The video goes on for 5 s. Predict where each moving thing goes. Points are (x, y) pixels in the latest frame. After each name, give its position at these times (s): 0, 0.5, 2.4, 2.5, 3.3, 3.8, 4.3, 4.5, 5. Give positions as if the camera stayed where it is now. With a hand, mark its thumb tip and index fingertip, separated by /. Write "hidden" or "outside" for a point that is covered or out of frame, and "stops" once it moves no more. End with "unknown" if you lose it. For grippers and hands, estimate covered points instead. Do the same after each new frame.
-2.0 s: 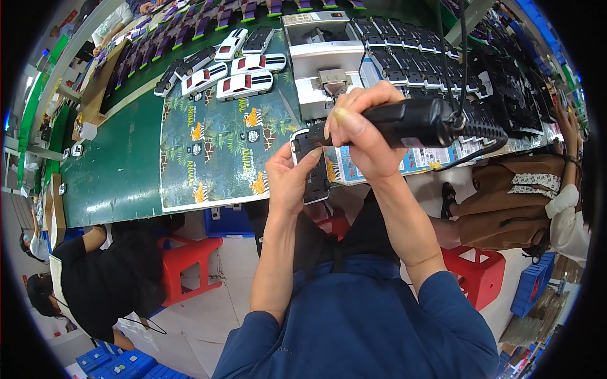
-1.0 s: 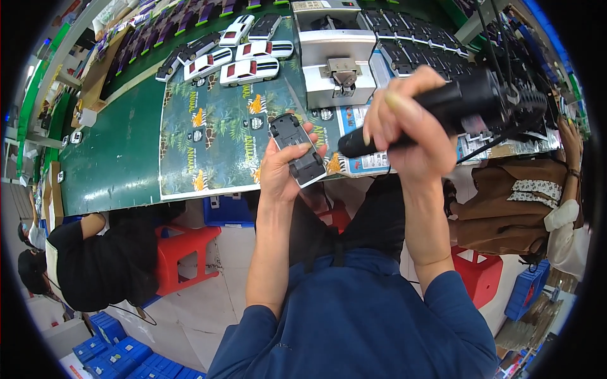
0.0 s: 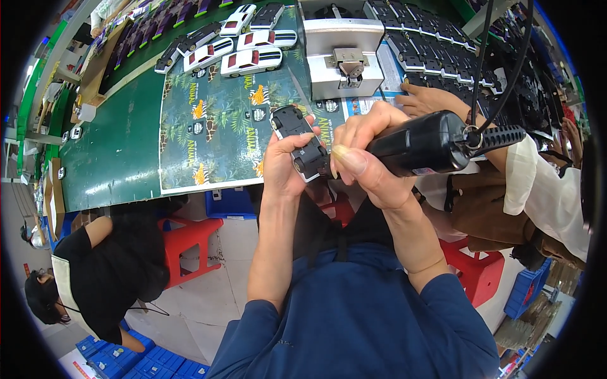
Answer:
black electric screwdriver: (408, 148) (410, 150) (518, 182) (519, 155) (387, 13) (427, 88) (410, 107) (416, 108) (435, 102)
white toy car with black underside: hidden hidden (404, 119) (340, 128) (323, 146) (329, 154) (330, 156) (330, 156) (326, 152)
left hand: (307, 138)/(296, 114) (302, 126)/(300, 111) (405, 123)/(392, 104) (336, 122)/(328, 106) (327, 127)/(327, 122) (341, 137)/(338, 124) (344, 138)/(341, 127) (343, 137)/(340, 125) (333, 134)/(333, 125)
right hand: (335, 155)/(358, 148) (345, 158)/(359, 144) (521, 179)/(514, 165) (526, 145)/(518, 136) (334, 8)/(344, 15) (373, 70)/(382, 72) (330, 109)/(350, 108) (338, 103)/(358, 105) (375, 93)/(387, 90)

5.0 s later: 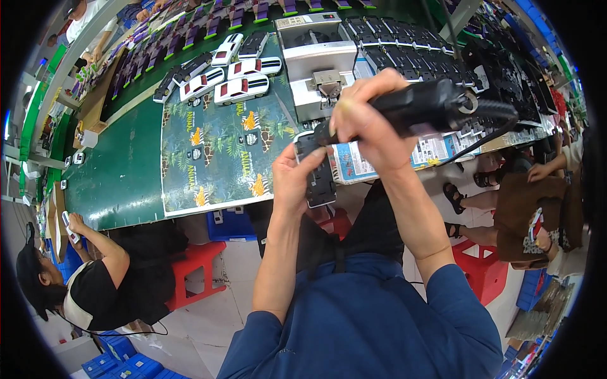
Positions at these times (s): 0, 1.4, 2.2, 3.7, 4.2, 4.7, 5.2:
black electric screwdriver: (398, 112) (406, 64) (367, 44) (379, 148) (384, 163) (425, 174) (406, 178)
white toy car with black underside: (315, 170) (301, 163) (303, 158) (298, 162) (302, 161) stops
left hand: (319, 152)/(319, 143) (310, 159)/(297, 137) (311, 164)/(296, 133) (289, 143)/(305, 139) (276, 143)/(302, 139) (248, 156)/(306, 145) (269, 143)/(307, 141)
right hand: (342, 112)/(354, 107) (365, 41)/(369, 43) (314, 29)/(330, 45) (317, 169)/(341, 160) (323, 185)/(341, 175) (392, 178)/(394, 163) (361, 186)/(370, 172)

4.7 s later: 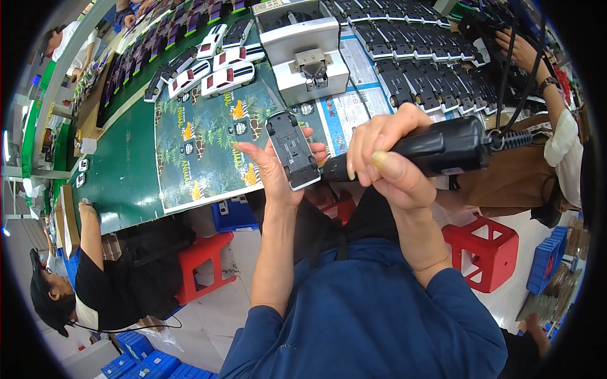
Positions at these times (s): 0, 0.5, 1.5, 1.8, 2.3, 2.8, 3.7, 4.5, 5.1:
black electric screwdriver: (417, 153) (395, 159) (377, 162) (364, 112) (431, 137) (422, 140) (518, 162) (337, 16) (375, 64)
white toy car with black underside: (292, 151) (289, 149) (289, 151) (294, 150) (254, 131) (106, 184) hidden hidden hidden
white toy car with black underside: (395, 85) (395, 85) (395, 85) (395, 85) (395, 85) (395, 85) (401, 95) (288, 139) (296, 148)
left hand: (235, 146)/(297, 129) (258, 130)/(296, 125) (268, 125)/(297, 121) (268, 127)/(304, 117) (307, 145)/(279, 99) (189, 179)/(155, 152) (389, 97)/(377, 89) (288, 126)/(295, 124) (308, 130)/(309, 122)
right hand: (378, 160)/(381, 143) (344, 171)/(355, 154) (317, 205)/(334, 180) (323, 154)/(324, 139) (462, 157)/(439, 127) (439, 148)/(424, 131) (512, 185)/(506, 160) (281, 22)/(293, 23) (330, 53)/(336, 51)

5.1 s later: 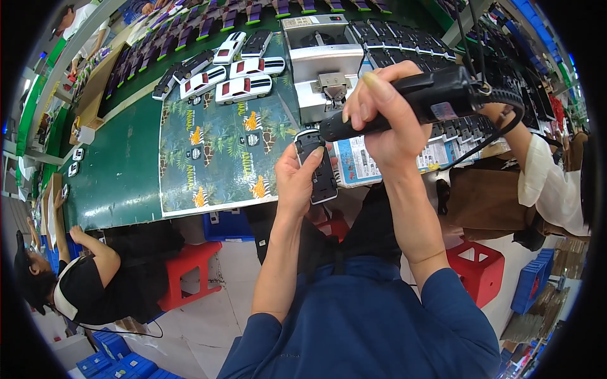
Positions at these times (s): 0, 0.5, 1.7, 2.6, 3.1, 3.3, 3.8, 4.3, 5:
black electric screwdriver: (408, 102) (379, 106) (413, 70) (413, 158) (395, 165) (387, 161) (394, 166) (415, 178) (438, 164)
white toy car with black underside: (316, 167) (317, 168) (306, 168) (301, 166) (300, 164) (298, 164) (298, 164) (304, 163) (132, 163)
left hand: (321, 150)/(321, 142) (325, 157)/(321, 143) (315, 168)/(304, 136) (311, 170)/(292, 127) (308, 166)/(291, 129) (305, 166)/(295, 135) (306, 162)/(298, 133) (262, 136)/(311, 132) (182, 180)/(154, 139)
right hand: (373, 87)/(375, 85) (316, 112)/(334, 114) (374, 47)/(380, 51) (384, 155)/(386, 149) (335, 176)/(355, 169) (325, 182)/(346, 170) (341, 177)/(357, 169) (385, 192)/(385, 171) (429, 159)/(426, 155)

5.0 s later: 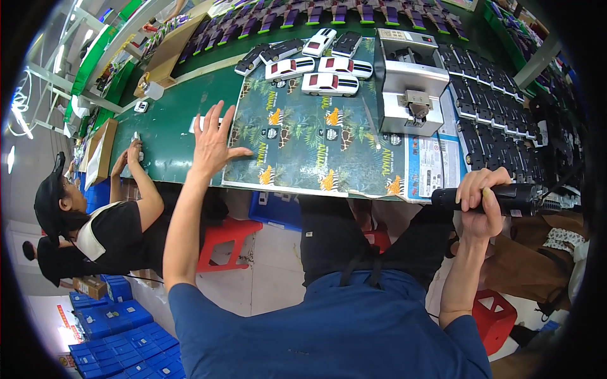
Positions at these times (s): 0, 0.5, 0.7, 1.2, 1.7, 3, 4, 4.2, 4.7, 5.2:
black electric screwdriver: (493, 199) (515, 232) (526, 241) (544, 217) (475, 97) (453, 128) (497, 108) (480, 95) (483, 151) (458, 166)
white toy car with black underside: (463, 98) (463, 98) (480, 152) (440, 170) (387, 164) (391, 173) (371, 156) (376, 158) (372, 158) (371, 156)
left hand: (250, 153)/(232, 108) (462, 163)/(457, 141) (473, 150)/(454, 117) (422, 161)/(416, 143) (386, 152)/(384, 146) (394, 158)/(395, 149) (369, 146)/(370, 136) (380, 164)/(373, 132) (373, 157)/(363, 127) (371, 148)/(368, 133)
right hand: (487, 193)/(485, 189) (511, 233)/(509, 221) (522, 245)/(520, 230) (554, 216)/(549, 203) (435, 74)/(441, 83) (398, 121)/(412, 126) (468, 82)/(468, 83) (445, 71)/(446, 83) (458, 138)/(457, 141) (409, 162)/(419, 162)

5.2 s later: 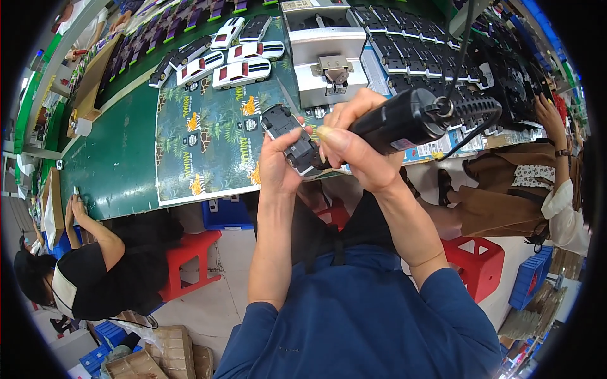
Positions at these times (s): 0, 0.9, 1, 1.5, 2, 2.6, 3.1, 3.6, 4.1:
black electric screwdriver: (389, 126) (373, 130) (372, 129) (457, 139) (450, 164) (423, 169) (416, 169) (429, 161) (436, 158)
white toy car with black underside: (291, 139) (291, 138) (295, 138) (307, 154) (307, 156) (305, 157) (312, 158) (255, 130) (110, 145)
left hand: (295, 130)/(289, 114) (278, 125)/(290, 112) (276, 125)/(291, 112) (282, 168)/(294, 126) (269, 155)/(294, 126) (275, 141)/(301, 130) (285, 139)/(310, 132) (282, 141)/(272, 110) (205, 142)/(195, 130)
right hand: (327, 135)/(341, 132) (305, 154)/(328, 148) (305, 153)/(325, 147) (440, 137)/(426, 127) (434, 174)/(424, 154) (367, 204)/(373, 179) (355, 209)/(371, 183) (443, 177)/(430, 147) (442, 164)/(435, 146)

